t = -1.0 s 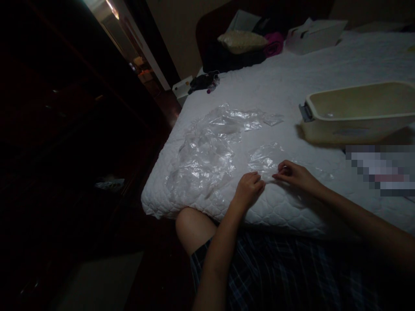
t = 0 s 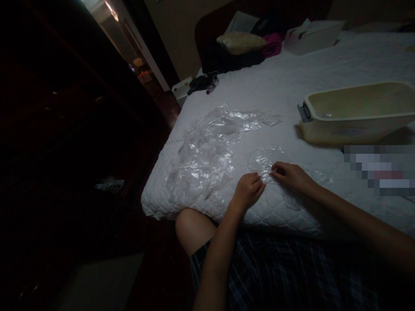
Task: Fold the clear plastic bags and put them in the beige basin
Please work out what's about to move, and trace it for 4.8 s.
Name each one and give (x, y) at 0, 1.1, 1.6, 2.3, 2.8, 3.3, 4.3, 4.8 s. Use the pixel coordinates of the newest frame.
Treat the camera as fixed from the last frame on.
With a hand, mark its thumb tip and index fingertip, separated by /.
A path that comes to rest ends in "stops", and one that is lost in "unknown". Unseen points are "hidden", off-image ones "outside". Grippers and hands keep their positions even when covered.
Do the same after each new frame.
left hand: (265, 187)/(264, 185) (263, 185)/(263, 184) (270, 190)/(273, 186) (277, 193)/(274, 191) (277, 194)/(274, 191) (277, 194)/(274, 191) (275, 193)/(272, 192) (281, 197)/(282, 189)
right hand: (271, 173)/(273, 173) (269, 173)/(266, 174) (296, 188)/(288, 184) (292, 191)/(285, 189) (285, 183)/(284, 185) (282, 180)/(279, 177) (312, 183)/(303, 177) (304, 184)/(295, 180)

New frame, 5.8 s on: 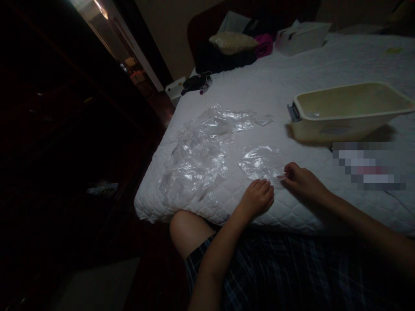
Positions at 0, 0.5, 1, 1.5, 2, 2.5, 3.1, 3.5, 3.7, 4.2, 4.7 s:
left hand: (273, 197)/(274, 189) (274, 196)/(274, 189) (273, 196)/(273, 188) (272, 197)/(273, 188) (286, 196)/(285, 184) (285, 196)/(282, 185) (286, 198)/(283, 187) (287, 199)/(284, 189) (286, 199)/(285, 189) (287, 199)/(285, 188) (285, 201)/(286, 193)
right hand: (281, 177)/(283, 174) (277, 176)/(273, 174) (281, 176)/(277, 173) (286, 174)/(281, 171) (300, 177)/(292, 173) (294, 177)/(286, 174) (288, 176)/(288, 179) (287, 174)/(288, 176) (287, 172)/(287, 171) (285, 177)/(275, 175) (285, 178)/(275, 176)

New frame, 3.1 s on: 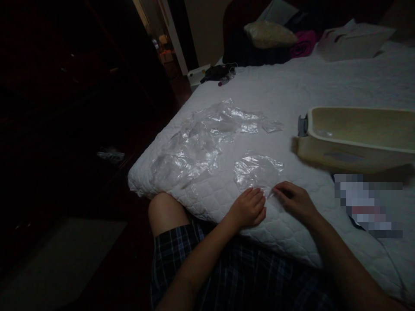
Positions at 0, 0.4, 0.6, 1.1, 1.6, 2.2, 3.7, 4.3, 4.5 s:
left hand: (265, 211)/(266, 200) (265, 212)/(267, 202) (265, 212)/(267, 202) (265, 212)/(268, 201) (262, 213)/(266, 206) (258, 207)/(263, 195) (233, 165)/(233, 169) (238, 168)/(236, 170) (238, 169)/(236, 168)
right hand: (274, 190)/(274, 193) (274, 187)/(275, 190) (274, 186)/(274, 185) (270, 190)/(261, 185) (270, 191)/(261, 186) (283, 180)/(283, 176) (281, 169)/(280, 172) (273, 170)/(273, 169) (273, 170)/(274, 170)

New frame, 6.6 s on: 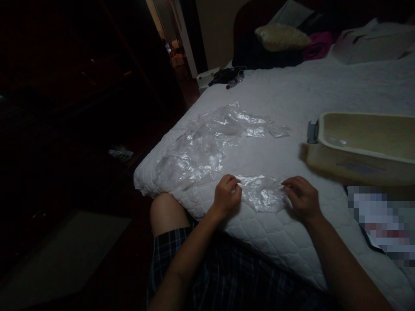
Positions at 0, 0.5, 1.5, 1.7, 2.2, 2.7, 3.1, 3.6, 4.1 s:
clear plastic bag: (261, 193) (264, 193) (266, 192) (266, 196) (267, 195) (262, 200) (264, 200) (263, 203) (259, 204)
left hand: (238, 186)/(242, 183) (244, 181)/(239, 186) (245, 187)/(243, 180) (245, 188)/(244, 188) (244, 189)/(246, 190) (243, 190)/(244, 192) (242, 200)/(250, 191) (252, 217)/(258, 203) (252, 218)/(257, 202)
right hand: (285, 188)/(282, 187) (282, 186)/(282, 190) (284, 192)/(285, 192) (286, 194)/(285, 191) (294, 192)/(286, 178) (272, 216)/(260, 209) (271, 213)/(263, 209) (277, 221)/(270, 207) (257, 219)/(259, 197)

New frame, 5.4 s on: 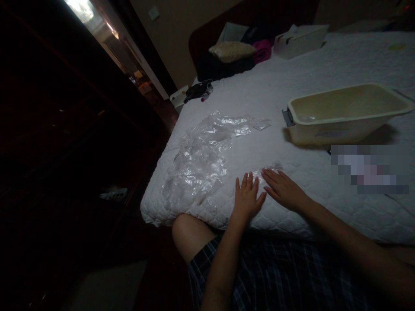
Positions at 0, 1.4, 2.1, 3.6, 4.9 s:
left hand: (266, 194)/(259, 178) (259, 190)/(262, 186) (256, 188)/(257, 183) (254, 181)/(251, 174) (257, 183)/(257, 176)
right hand: (267, 187)/(260, 173) (274, 188)/(262, 182) (270, 187)/(264, 182) (265, 180)/(269, 178) (268, 180)/(265, 175)

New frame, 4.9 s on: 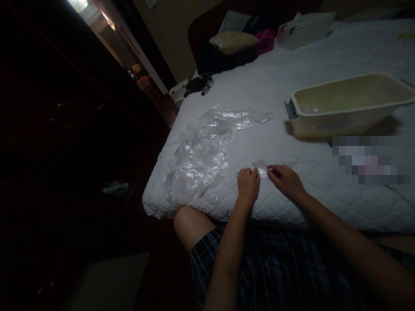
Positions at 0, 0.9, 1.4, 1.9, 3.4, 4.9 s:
clear plastic bag: (261, 170) (261, 171) (266, 173) (263, 176) (277, 168) (300, 120)
left hand: (258, 176)/(257, 169) (257, 179)/(258, 169) (259, 177)/(261, 175) (258, 173)/(255, 174) (264, 175)/(260, 175) (254, 170)/(254, 176)
right hand: (268, 172)/(266, 168) (270, 176)/(264, 172) (274, 173)/(272, 169) (274, 169)/(272, 166) (282, 160)/(281, 161) (304, 123)/(300, 120)

